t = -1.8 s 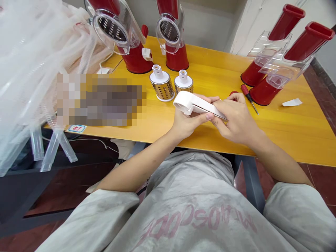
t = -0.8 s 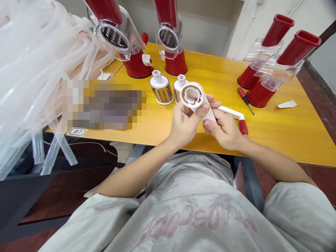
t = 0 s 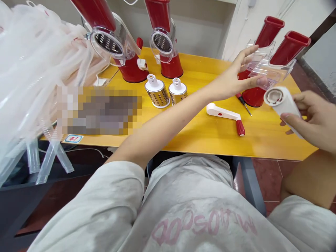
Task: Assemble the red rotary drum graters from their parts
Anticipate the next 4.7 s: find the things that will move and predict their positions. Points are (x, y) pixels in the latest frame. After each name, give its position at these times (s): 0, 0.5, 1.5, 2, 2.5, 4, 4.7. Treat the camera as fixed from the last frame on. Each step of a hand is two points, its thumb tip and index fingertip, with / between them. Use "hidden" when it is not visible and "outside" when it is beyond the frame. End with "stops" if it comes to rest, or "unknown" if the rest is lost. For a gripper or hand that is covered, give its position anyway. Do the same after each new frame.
white crank handle with red grip: (288, 112) (268, 123) (230, 118) (239, 114) (239, 119) (222, 112) (225, 108)
red grater body with clear housing: (270, 73) (277, 65) (194, 104) stops
metal grater drum with white cap: (157, 93) (157, 93) (157, 93) (154, 97) (150, 101) (174, 103) (180, 107)
left hand: (264, 72)/(260, 54) (272, 62)/(266, 59) (185, 122)/(175, 116) unknown
right hand: (278, 117)/(281, 108) (264, 125)/(273, 126) (219, 112)/(222, 107) (229, 108)/(231, 101) (229, 114)/(229, 106) (218, 119)/(213, 101) (226, 113)/(216, 104)

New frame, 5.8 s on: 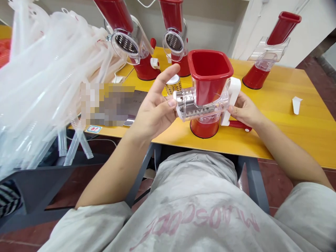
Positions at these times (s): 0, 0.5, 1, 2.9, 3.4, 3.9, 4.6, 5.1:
white crank handle with red grip: (230, 104) (230, 102) (234, 98) hidden hidden (229, 104) (223, 117) (225, 131)
red grater body with clear housing: (207, 100) (206, 100) (203, 102) (192, 99) (195, 102) (195, 103) (194, 106) (193, 109)
metal grater drum with white cap: (192, 104) (193, 103) (203, 106) (189, 105) (192, 107) (192, 108) (192, 110) (192, 113)
left hand: (181, 103)/(178, 68) (180, 105)/(176, 69) (192, 116)/(180, 62) (170, 94)/(169, 62) (169, 93)/(162, 53) (170, 98)/(174, 68) (176, 117)/(179, 80) (185, 132)/(190, 95)
right hand: (225, 108)/(221, 94) (224, 110)/(220, 93) (235, 97)/(223, 91) unknown

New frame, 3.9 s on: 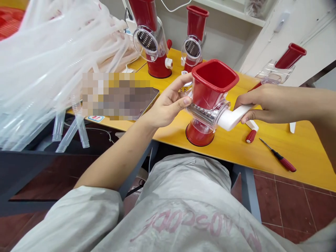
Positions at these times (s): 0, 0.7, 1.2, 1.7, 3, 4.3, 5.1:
white crank handle with red grip: (238, 115) (231, 126) (231, 140) (255, 38) (228, 62) hidden hidden
red grater body with clear housing: (207, 109) (207, 111) (205, 114) (231, 29) (218, 60) stops
metal grater drum with white cap: (204, 113) (204, 115) (203, 118) (230, 27) (217, 62) stops
white crank handle with red grip: (252, 125) (252, 125) (252, 125) (252, 125) (252, 125) (229, 106) (226, 108)
small white plastic cover: (292, 127) (292, 127) (292, 127) (292, 127) (291, 113) (229, 103) (227, 106)
left hand: (187, 100)/(193, 74) (190, 119)/(198, 85) (197, 134)/(205, 101) (219, 57)/(215, 18) (235, 106)/(234, 106) (223, 111)/(217, 88) (220, 115)/(220, 95)
right hand: (237, 119)/(244, 116) (229, 130)/(235, 127) (237, 152)/(229, 154) (286, 137)/(287, 128) (286, 119)/(282, 120) (234, 111)/(224, 103) (232, 116)/(224, 106)

